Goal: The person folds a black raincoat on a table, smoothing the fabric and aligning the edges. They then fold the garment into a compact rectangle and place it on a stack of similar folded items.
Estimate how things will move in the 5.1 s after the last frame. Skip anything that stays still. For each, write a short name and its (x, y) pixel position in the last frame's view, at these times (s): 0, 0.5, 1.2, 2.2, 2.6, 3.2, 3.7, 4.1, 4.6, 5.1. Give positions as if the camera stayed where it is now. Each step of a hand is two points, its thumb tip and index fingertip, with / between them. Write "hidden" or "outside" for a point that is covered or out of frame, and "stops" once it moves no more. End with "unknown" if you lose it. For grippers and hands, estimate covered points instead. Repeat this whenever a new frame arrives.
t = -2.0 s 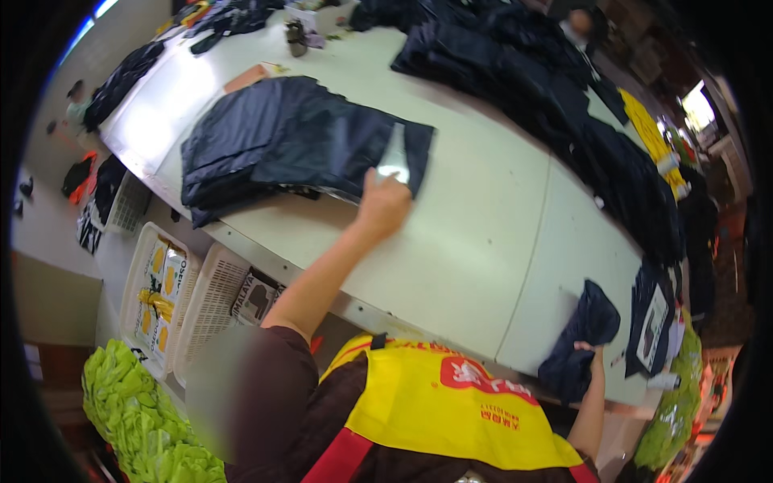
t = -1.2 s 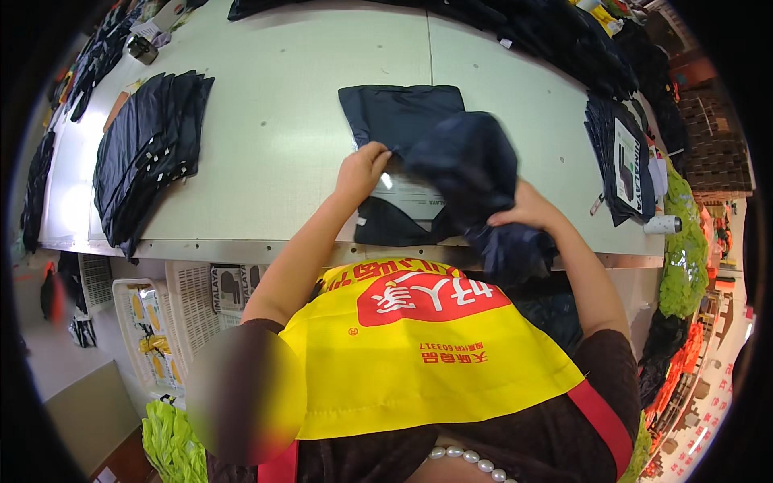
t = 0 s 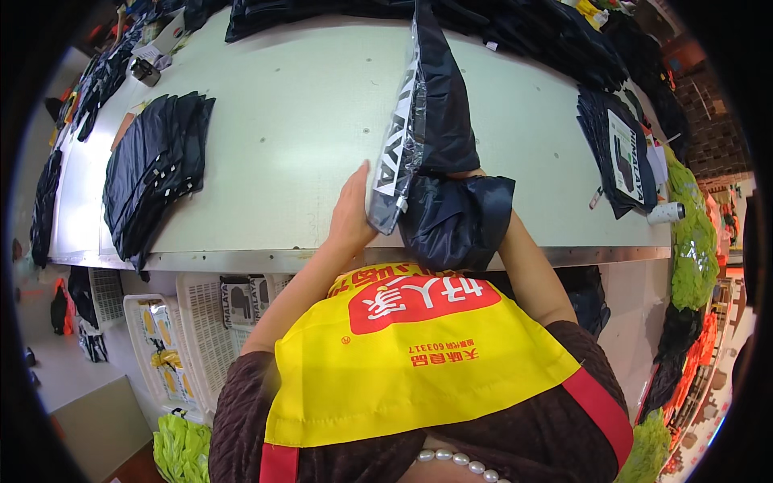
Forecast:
navy storage pouch with clear HIMALAYA label front: (429, 121) (430, 131) (437, 131) (450, 146) (449, 150) (440, 145) (441, 148) (446, 142) (414, 130) (407, 125)
folded navy rain garment: (454, 220) (444, 201) (434, 184) (440, 186) (415, 190) (414, 186) (431, 176) hidden hidden hidden
left hand: (379, 205)/(371, 172) (384, 238)/(380, 226) (382, 197)/(384, 191) (399, 197)/(397, 211) (400, 221)/(396, 227) (395, 169)/(401, 152) (412, 170)/(426, 151) (442, 159)/(446, 149) (447, 145)/(442, 142) (439, 158)/(439, 148)
right hand: (443, 200)/(439, 181) (427, 167)/(430, 148) (438, 136)/(439, 127) (449, 157)/(457, 162) (433, 206)/(414, 166) (431, 200)/(432, 171) (445, 180)/(448, 184) (442, 169)/(442, 170) (413, 128)/(406, 108) (405, 113)/(411, 99)

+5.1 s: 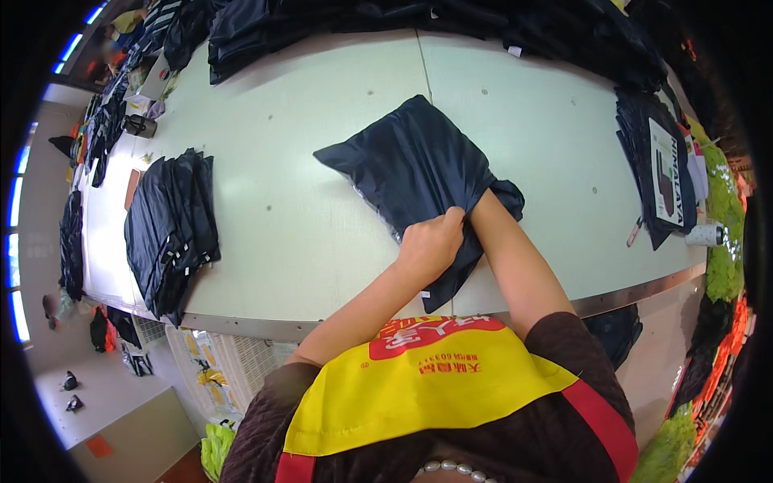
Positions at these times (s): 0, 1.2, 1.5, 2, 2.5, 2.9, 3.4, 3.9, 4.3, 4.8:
navy storage pouch with clear HIMALAYA label front: (420, 184) (405, 203) (410, 223) (403, 208) (414, 215) (408, 220) (402, 213) (402, 217) (398, 206) (386, 209)
left hand: (458, 228)/(457, 217) (389, 250)/(385, 213) (387, 243)/(394, 214) (407, 241)/(398, 232) (405, 235)/(392, 222) (385, 319)/(386, 318) (383, 295)/(377, 292) (376, 293)/(374, 288) (379, 280)/(373, 276) (388, 271)/(386, 261)
right hand: (417, 163)/(422, 141) (455, 234)/(472, 215) (465, 277)/(465, 251) (423, 223)/(428, 217) (440, 285)/(438, 279) (431, 284)/(429, 281) (460, 285)/(453, 279) (411, 286)/(379, 285) (404, 261)/(362, 248) (402, 250)/(353, 237)

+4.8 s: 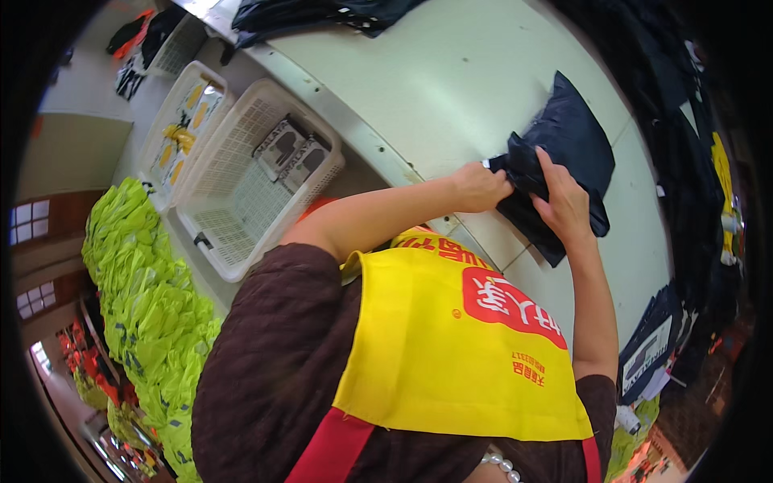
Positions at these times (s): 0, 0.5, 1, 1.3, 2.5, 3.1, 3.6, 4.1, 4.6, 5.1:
navy storage pouch with clear HIMALAYA label front: (558, 163) (553, 162) (538, 158) (524, 162) (511, 158) (519, 156) (512, 178) (518, 176) (520, 186) (525, 183)
left hand: (492, 196)/(497, 189) (493, 198)/(490, 186) (526, 251)/(508, 236) (528, 242)/(522, 236) (522, 222)/(529, 204) (544, 199)/(551, 194) (509, 228)/(518, 216) (530, 223)/(534, 219) stops
right hand: (537, 195)/(538, 149) (537, 189)/(531, 175) (511, 166)/(504, 144) (583, 233)/(584, 201) (538, 245)/(536, 233) (555, 207)/(557, 204) (545, 240)/(550, 235) (538, 231)/(546, 233) (554, 257)/(543, 262) (543, 232)/(541, 241)

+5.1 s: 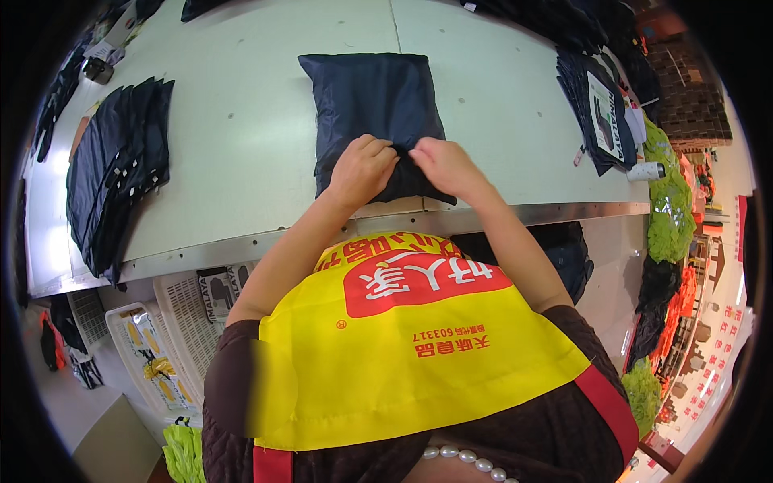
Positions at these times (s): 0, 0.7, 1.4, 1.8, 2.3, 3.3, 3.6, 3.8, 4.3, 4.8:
navy storage pouch with clear HIMALAYA label front: (377, 124) (387, 139) (361, 176) (357, 176) (334, 191) (233, 294) stops
navy hooded raincoat: hidden hidden hidden hidden hidden hidden (518, 269) (518, 269) (505, 283) (521, 299)
left hand: (394, 160)/(393, 154) (327, 156)/(336, 164) (423, 175)/(409, 133) (357, 168)/(318, 145) (284, 289)/(283, 283) (269, 347)/(268, 349) (285, 329)/(282, 328) (289, 301)/(288, 297) (396, 304)/(391, 296) (454, 292)/(451, 281)
right hand: (412, 152)/(421, 158) (331, 195)/(332, 186) (462, 159)/(464, 135) (405, 175)/(407, 128) (385, 211)/(379, 181) (306, 284)/(301, 272) (403, 277)/(407, 268) (450, 294)/(454, 289) (506, 335)/(494, 338) (539, 331)/(531, 335)

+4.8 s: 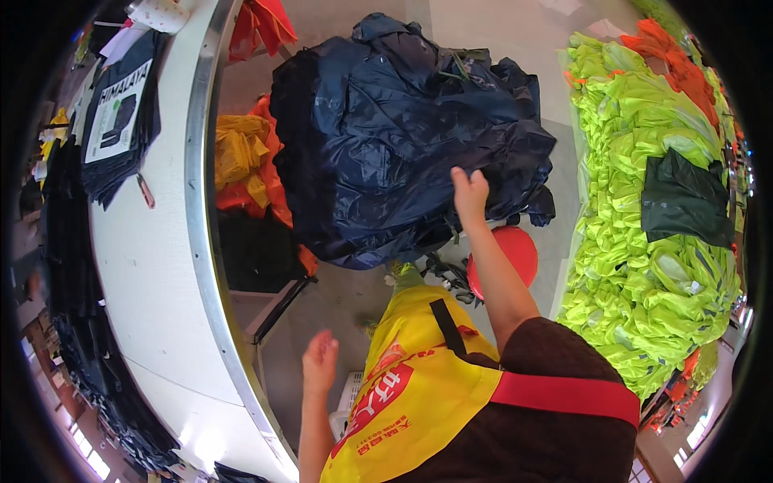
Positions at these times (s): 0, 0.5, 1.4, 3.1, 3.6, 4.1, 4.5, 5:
navy hooded raincoat: (411, 163) (309, 294) (301, 406) (166, 397) (235, 331) (236, 344) (240, 330) (231, 347)
left hand: (335, 345)/(329, 334) (288, 381)/(257, 339) outside outside (235, 392)/(219, 397) (196, 397)/(195, 398) (195, 373)/(181, 372) (209, 404)/(207, 382)
right hand: (454, 170)/(458, 184) (329, 423)/(327, 408) outside (99, 418)/(90, 432) unknown

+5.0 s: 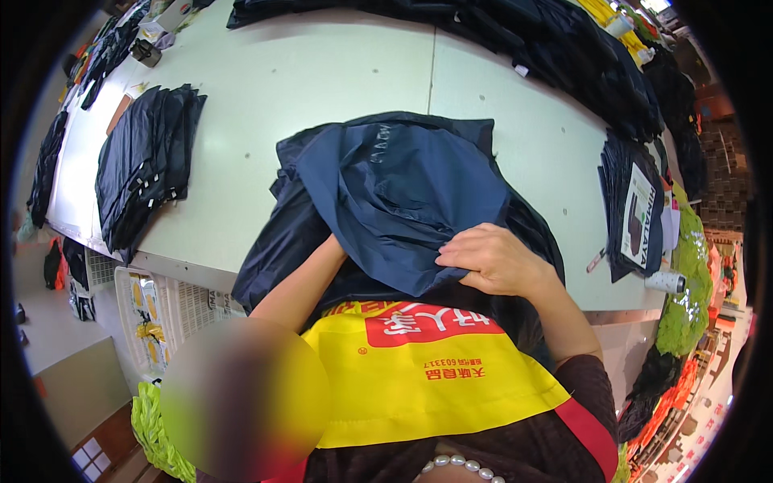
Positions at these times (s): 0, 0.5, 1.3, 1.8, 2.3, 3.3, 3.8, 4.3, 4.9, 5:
navy hooded raincoat: (405, 223) (402, 238) (410, 252) (415, 246) (418, 238) (394, 234) (386, 240) (385, 243) (383, 237) (384, 236)
left hand: (353, 185)/(378, 186) (370, 270)/(371, 280) (277, 255)/(277, 248) (349, 248)/(339, 216) (402, 262)/(398, 245) (446, 262)/(441, 211) (281, 202)/(292, 216) (309, 213)/(316, 209) (260, 199)/(264, 186) (260, 200)/(264, 184)
right hand: (459, 279)/(444, 262) (392, 264)/(387, 260) (477, 249)/(467, 240) (466, 217)/(465, 211) (498, 185)/(502, 189) (446, 194)/(453, 171) (372, 218)/(376, 186) (373, 224)/(368, 192) stops

